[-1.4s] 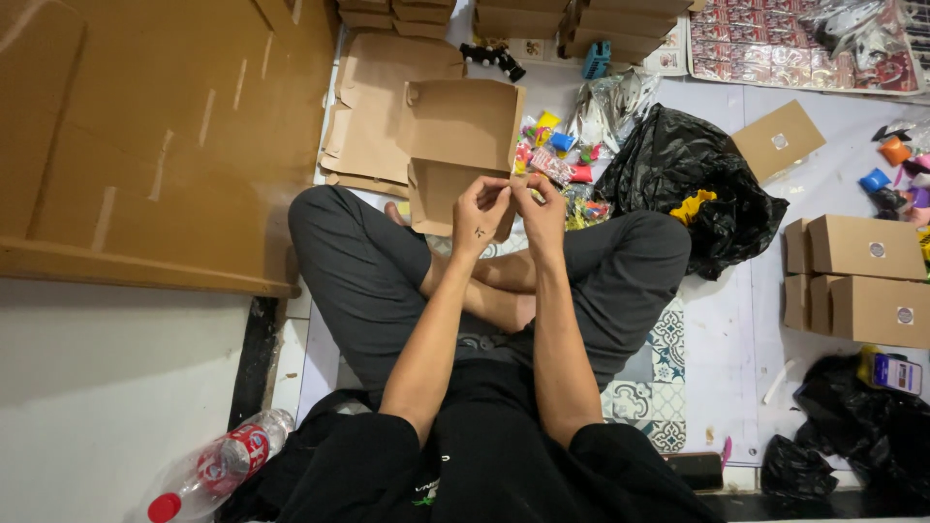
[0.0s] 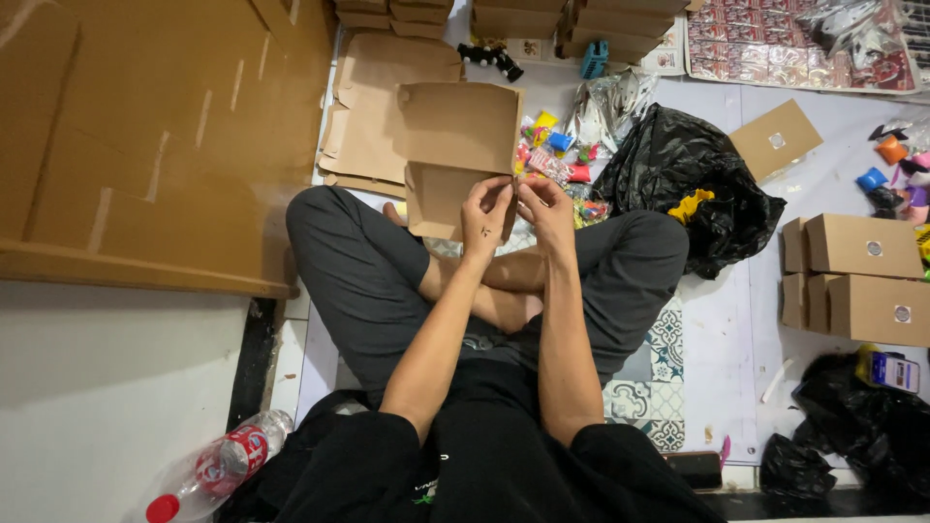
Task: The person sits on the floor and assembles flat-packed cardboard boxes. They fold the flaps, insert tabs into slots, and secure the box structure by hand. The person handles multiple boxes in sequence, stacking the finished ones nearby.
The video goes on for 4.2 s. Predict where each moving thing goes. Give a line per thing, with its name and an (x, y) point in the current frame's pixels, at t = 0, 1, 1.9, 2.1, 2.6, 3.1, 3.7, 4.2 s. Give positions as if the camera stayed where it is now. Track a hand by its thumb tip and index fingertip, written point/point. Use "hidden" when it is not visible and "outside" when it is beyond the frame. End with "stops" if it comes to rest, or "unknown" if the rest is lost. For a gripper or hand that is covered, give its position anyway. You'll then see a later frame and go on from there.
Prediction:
open brown cardboard clamshell box: (459, 157) (481, 147) (505, 171) (500, 165) (540, 174) (555, 165) (548, 161) (546, 166)
left hand: (510, 184)/(509, 177) (517, 190)/(515, 184) (443, 178)/(440, 174) (443, 172)/(442, 165) (490, 178)/(488, 167) (500, 201)/(484, 183) (489, 183)/(485, 180) (475, 179)/(478, 180)
right hand: (519, 184)/(522, 180) (520, 181)/(524, 172) (565, 182)/(561, 178) (564, 176)/(577, 164) (501, 179)/(498, 176) (498, 177)/(499, 178) (502, 172)/(501, 167) (494, 175)/(493, 174)

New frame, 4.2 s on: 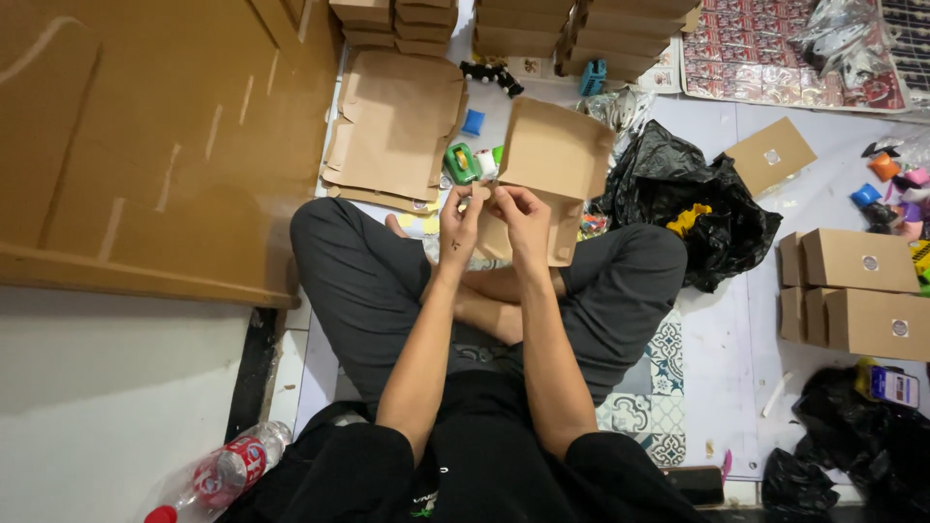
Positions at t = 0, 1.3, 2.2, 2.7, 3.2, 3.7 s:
open brown cardboard clamshell box: (548, 180) (535, 182) (534, 184) (528, 185) (510, 178) (488, 179)
left hand: (478, 192)/(481, 193) (471, 194)/(472, 199) (474, 194)/(477, 195) (471, 192)/(480, 182) (446, 186)/(461, 179) (450, 195)/(437, 184)
right hand: (497, 189)/(496, 187) (485, 195)/(488, 187) (484, 201)/(488, 190) (476, 199)/(481, 190) (456, 211)/(457, 204) (545, 190)/(573, 171)

